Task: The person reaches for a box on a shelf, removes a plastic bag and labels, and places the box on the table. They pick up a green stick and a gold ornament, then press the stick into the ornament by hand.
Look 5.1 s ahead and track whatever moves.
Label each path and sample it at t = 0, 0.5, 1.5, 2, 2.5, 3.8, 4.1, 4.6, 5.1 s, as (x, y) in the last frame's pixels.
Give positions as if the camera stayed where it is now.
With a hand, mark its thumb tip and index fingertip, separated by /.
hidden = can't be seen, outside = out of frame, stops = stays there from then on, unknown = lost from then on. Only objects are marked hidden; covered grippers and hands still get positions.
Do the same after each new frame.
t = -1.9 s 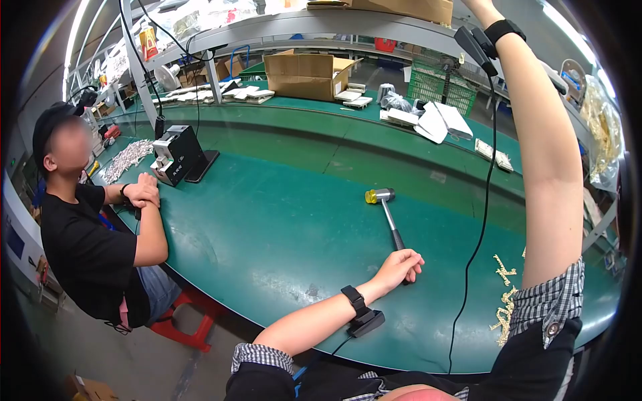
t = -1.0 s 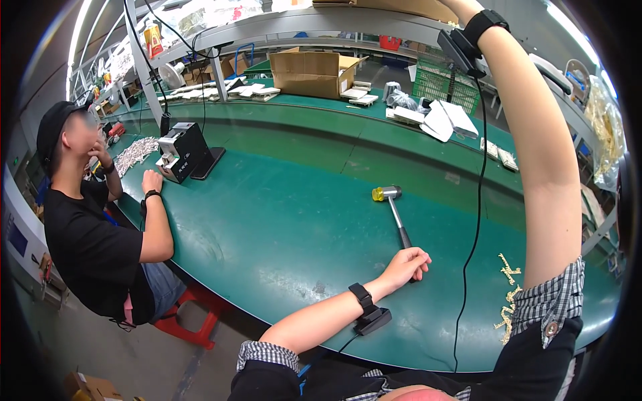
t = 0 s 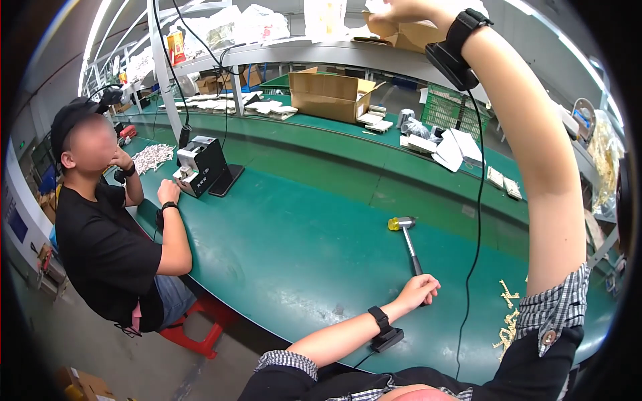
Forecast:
shallow cardboard box: (413, 33) (410, 52) (430, 37) (357, 119) (343, 274) (337, 276) stops
clear plastic bag: hidden (421, 15) (384, 49) (348, 86) (336, 247) (229, 259) (231, 254) (237, 250) (240, 252)
white label sheets: hidden hidden hidden (393, 121) (402, 293) (365, 284) (368, 281) stops
thin pale blue stick: hidden hidden hidden hidden (265, 263) (318, 269) stops
left hand: (438, 280)/(439, 287) (443, 277)/(442, 278) (361, 31)/(343, 40) (321, 121)/(285, 113) (301, 296)/(271, 266) (259, 224)/(265, 226) (262, 222)/(270, 225) (269, 223)/(275, 227) (272, 226)/(278, 229)
right hand: (389, 19)/(385, 0) (436, 64)/(432, 54) (458, 38)/(454, 27) (434, 144)/(426, 132) (360, 313)/(357, 306) (376, 273)/(368, 234) (380, 280)/(377, 236) (380, 274)/(383, 241) (385, 270)/(385, 249)

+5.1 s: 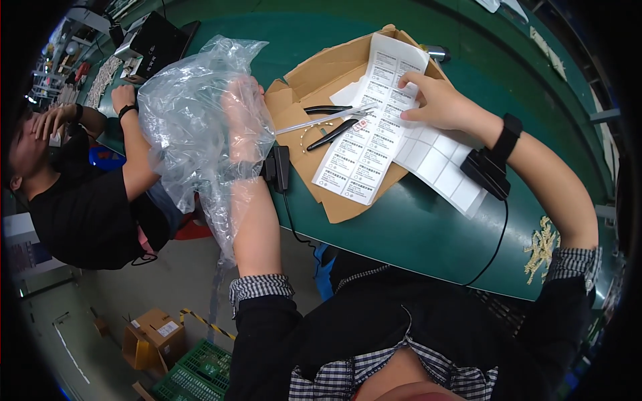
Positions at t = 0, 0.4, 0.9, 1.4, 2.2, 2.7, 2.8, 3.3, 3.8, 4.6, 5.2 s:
clear plastic bag: (204, 128) (202, 136) (209, 137) (203, 140) (210, 138) (207, 139) (203, 134) (209, 136) (297, 111) (321, 194) (344, 192)
white label sheets: (389, 128) (396, 133) (396, 123) (396, 143) (421, 124) (516, 121) (529, 126) (529, 109) (536, 103) (540, 148) (554, 186)
left hand: (238, 78)/(249, 79) (233, 85)/(244, 86) (237, 92)/(246, 94) (234, 90)/(244, 91) (239, 93)/(248, 94) (235, 95)/(243, 96) (231, 95)/(240, 95) (240, 98)/(244, 99) (330, 90)/(349, 65) (293, 169)/(299, 137) (319, 234)/(335, 198)
right hand: (412, 120)/(409, 89) (421, 92)/(418, 75) (443, 91)/(447, 77) (389, 120)/(403, 91) (434, 95)/(439, 74) (511, 99)/(505, 82) (521, 104)/(513, 92) (541, 115)/(538, 108) (553, 120)/(556, 115) (548, 159)/(551, 166) (528, 162)/(540, 161)

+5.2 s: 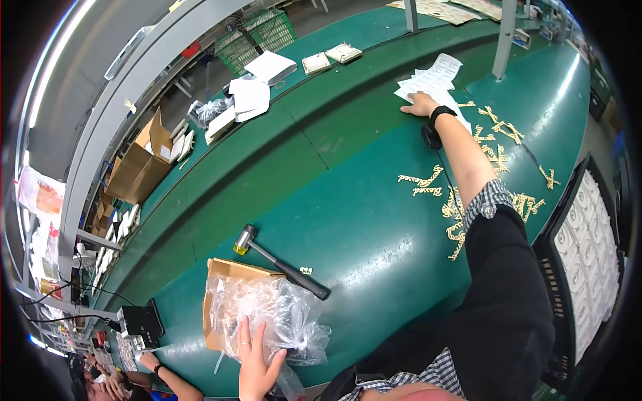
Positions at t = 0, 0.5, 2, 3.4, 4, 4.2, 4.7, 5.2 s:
clear plastic bag: (271, 319) (267, 319) (269, 317) (247, 363) (254, 338) (262, 306) (262, 297) (265, 310)
white label sheets: (431, 85) (432, 80) (443, 73) (429, 110) stops
left hand: (283, 354)/(266, 327) (278, 358)/(258, 332) (275, 357)/(260, 328) (294, 370)/(276, 343) (279, 349)/(264, 333) (262, 369)/(236, 361) (235, 341)/(225, 329) (219, 352)/(216, 350)
right hand: (403, 109)/(410, 93) (429, 102)/(445, 90) (421, 93)/(430, 82) (431, 275)/(414, 239) (279, 339)/(262, 318) (271, 285)/(277, 275) (274, 287)/(266, 276) (279, 307)/(274, 293)

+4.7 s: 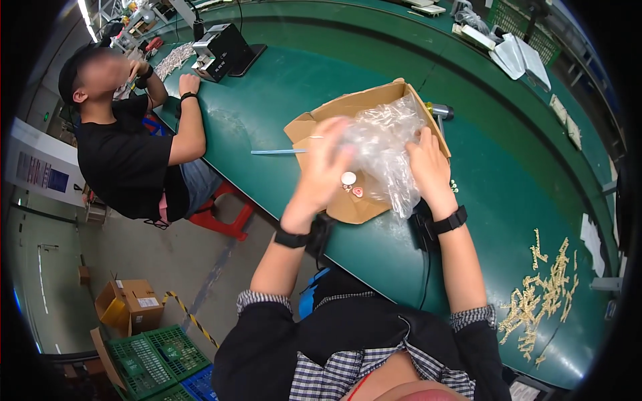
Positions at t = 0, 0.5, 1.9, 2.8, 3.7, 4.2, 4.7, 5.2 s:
shallow cardboard box: (366, 148) (366, 148) (366, 148) (366, 148) (366, 148) (366, 148) (371, 157) (385, 151)
clear plastic bag: (386, 150) (388, 161) (405, 154) (451, 132) (432, 128) (399, 156) stops
thin pale blue stick: (291, 151) (291, 151) (192, 100) hidden hidden hidden hidden hidden
black-handled cutters: (339, 154) (339, 154) (339, 154) (352, 155) (276, 126) (291, 179) (304, 187) (343, 180)
left hand: (349, 150)/(351, 133) (302, 138)/(299, 133) (197, 116)/(200, 110) (342, 172)/(344, 138) (285, 137)/(273, 126) (293, 170)/(300, 173) (329, 200)/(298, 178) (367, 196)/(336, 176)
right hand: (406, 158)/(410, 145) (398, 175)/(407, 162) (415, 165)/(420, 157) (456, 136)/(471, 113) (441, 141)/(451, 113) (408, 167)/(403, 142) (412, 163)/(413, 145) (416, 161)/(419, 144)

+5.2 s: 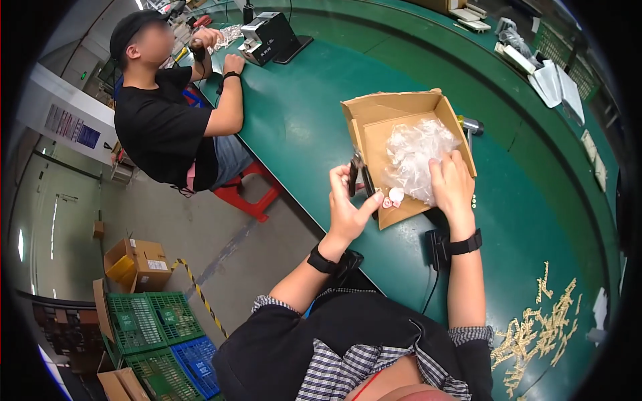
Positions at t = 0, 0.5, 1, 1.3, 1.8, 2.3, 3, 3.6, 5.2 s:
shallow cardboard box: (406, 152) (388, 157) (403, 156) (405, 171) (410, 181) (411, 181) (422, 227) (431, 225) (441, 221)
clear plastic bag: (419, 158) (448, 208) stops
black-handled cutters: (359, 172) (328, 161) (335, 148) (339, 137) (333, 151) (324, 148) stops
left hand: (380, 192)/(353, 168) (349, 174)/(322, 160) (357, 165)/(331, 150) (355, 156)/(331, 139) (345, 163)/(323, 147) (361, 169)/(358, 159) (378, 176)/(385, 165) (388, 176)/(399, 162) (390, 184)/(389, 173)
right hand: (435, 167)/(441, 151) (401, 129)/(400, 93) (348, 122)/(348, 109) (376, 114)/(369, 105) (384, 117)/(379, 115) (376, 116)/(381, 122) (419, 144)/(431, 146) (443, 149)/(436, 143) (454, 156)/(455, 152)

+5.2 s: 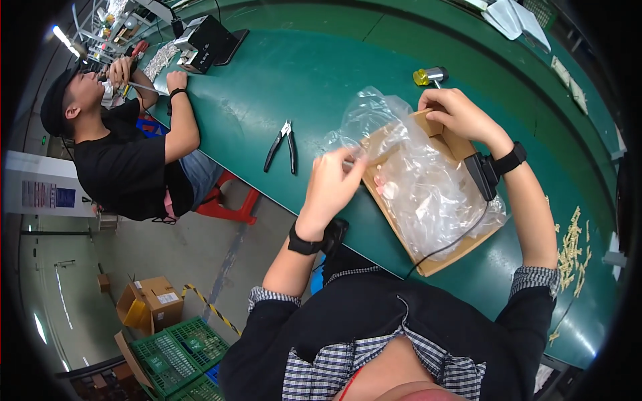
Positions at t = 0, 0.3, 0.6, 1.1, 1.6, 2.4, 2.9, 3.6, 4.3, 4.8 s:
shallow cardboard box: (431, 190) (431, 190) (433, 194) (430, 195) (429, 197) (439, 197) (439, 190) (436, 183) (432, 161) (430, 165)
clear plastic bag: (421, 180) (421, 180) (421, 180) (421, 180) (421, 180) (421, 180) (421, 180) (421, 180) (426, 167) (429, 155)
left hand: (366, 165)/(361, 153) (380, 134)/(373, 125) (369, 136)/(365, 133) (365, 124)/(363, 125) (367, 128)/(358, 129) (387, 133)/(381, 130) (377, 131)/(373, 126) (399, 132)/(396, 122) (379, 120)/(374, 109) (417, 168)/(416, 140)
right hand: (429, 116)/(429, 111) (433, 123)/(431, 115) (426, 123)/(426, 120) (433, 118)/(429, 116) (433, 127)/(428, 117) (431, 123)/(428, 118) (434, 119)/(436, 117) (432, 132)/(407, 111) (448, 166)/(429, 129) (448, 127)/(430, 93)

